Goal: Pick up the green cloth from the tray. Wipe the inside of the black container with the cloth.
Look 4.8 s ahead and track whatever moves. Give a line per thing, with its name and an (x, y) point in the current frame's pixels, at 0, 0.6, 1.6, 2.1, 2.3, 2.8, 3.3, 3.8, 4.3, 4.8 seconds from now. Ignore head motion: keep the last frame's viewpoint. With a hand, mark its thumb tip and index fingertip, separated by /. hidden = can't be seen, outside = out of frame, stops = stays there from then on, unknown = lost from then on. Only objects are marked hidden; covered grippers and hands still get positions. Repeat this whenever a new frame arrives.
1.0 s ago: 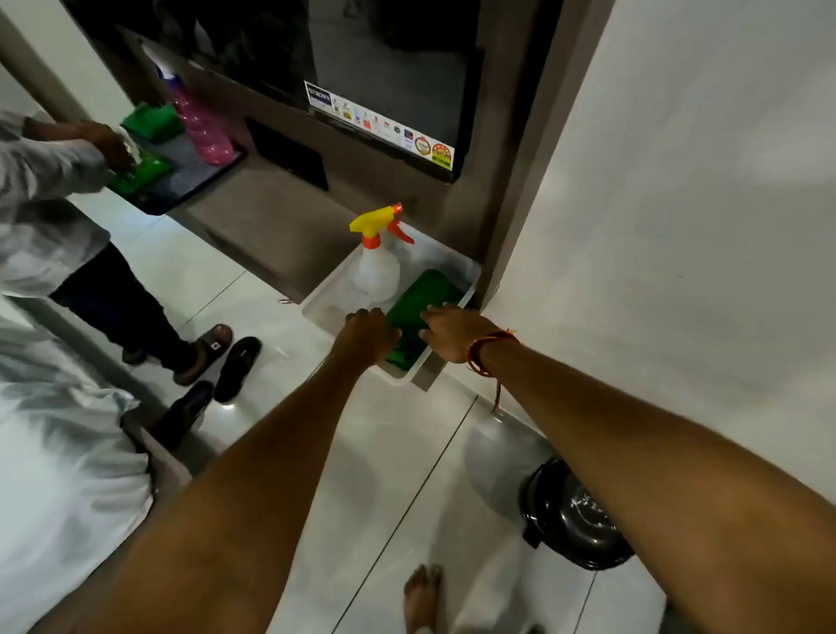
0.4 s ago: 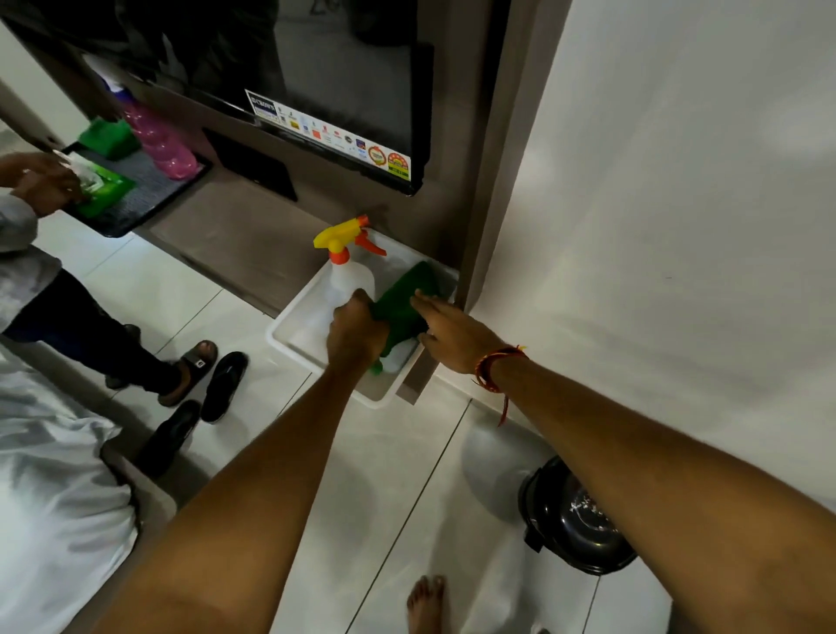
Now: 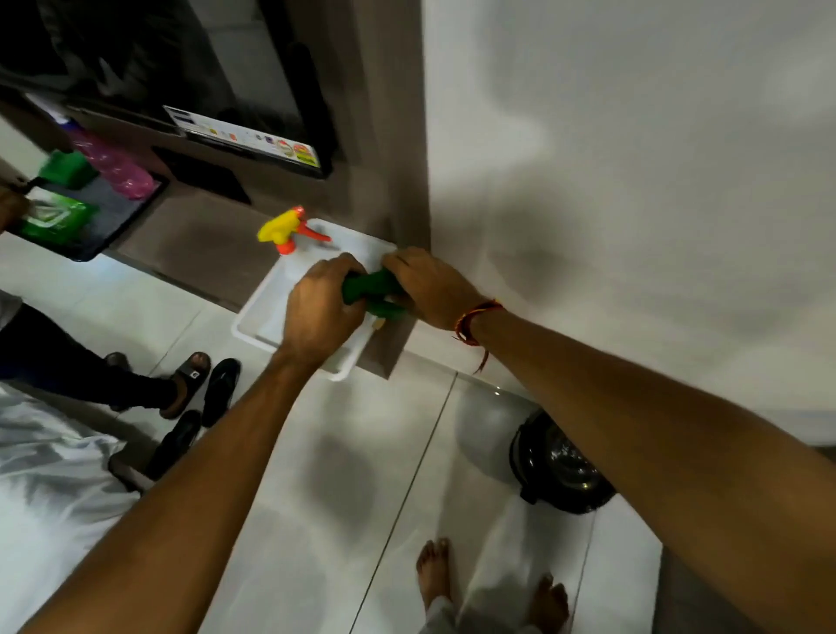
green cloth: (374, 289) (573, 464) (590, 464) (595, 484) (608, 460) (612, 459) (609, 455) (608, 463) (591, 454) (589, 462)
left hand: (361, 293)/(359, 282) (560, 454)/(550, 435) (547, 461)/(543, 436) (548, 462)/(541, 437) (549, 461)/(542, 437) (550, 461)/(544, 436) (553, 464)/(544, 437) stops
right hand: (388, 296)/(387, 266) (590, 473)/(592, 460) (574, 468)/(581, 447) (578, 492)/(580, 471) (589, 460)/(600, 443) (595, 460)/(608, 444) (590, 457)/(601, 439) (589, 471)/(596, 449) (572, 465)/(576, 443) (570, 470)/(574, 449)

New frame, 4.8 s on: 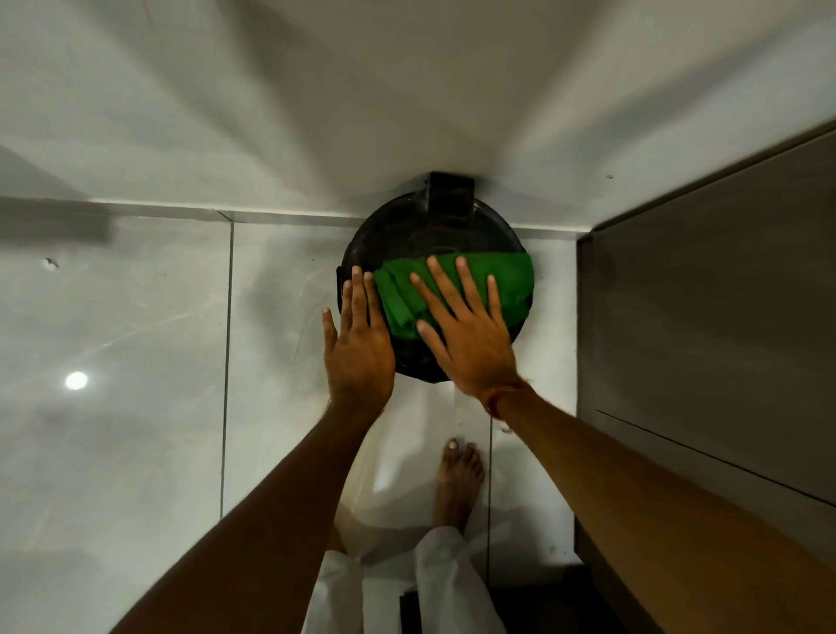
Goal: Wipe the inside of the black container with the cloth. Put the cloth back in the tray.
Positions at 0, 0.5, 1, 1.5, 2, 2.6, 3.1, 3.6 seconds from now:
green cloth: (453, 293) (456, 305) (472, 256) (509, 268) (452, 277) (476, 338) (385, 274) hidden
left hand: (390, 332)/(363, 281) (393, 334)/(364, 279) (381, 321)/(362, 280) (385, 319)/(363, 277) (389, 331)/(366, 280) (429, 320)/(409, 312) (89, 242)/(197, 215) unknown
right hand: (423, 322)/(425, 278) (425, 337)/(426, 291) (428, 272)/(441, 227) (485, 273)/(511, 242) (420, 312)/(416, 270) (447, 368)/(450, 315) (546, 263)/(412, 281) unknown

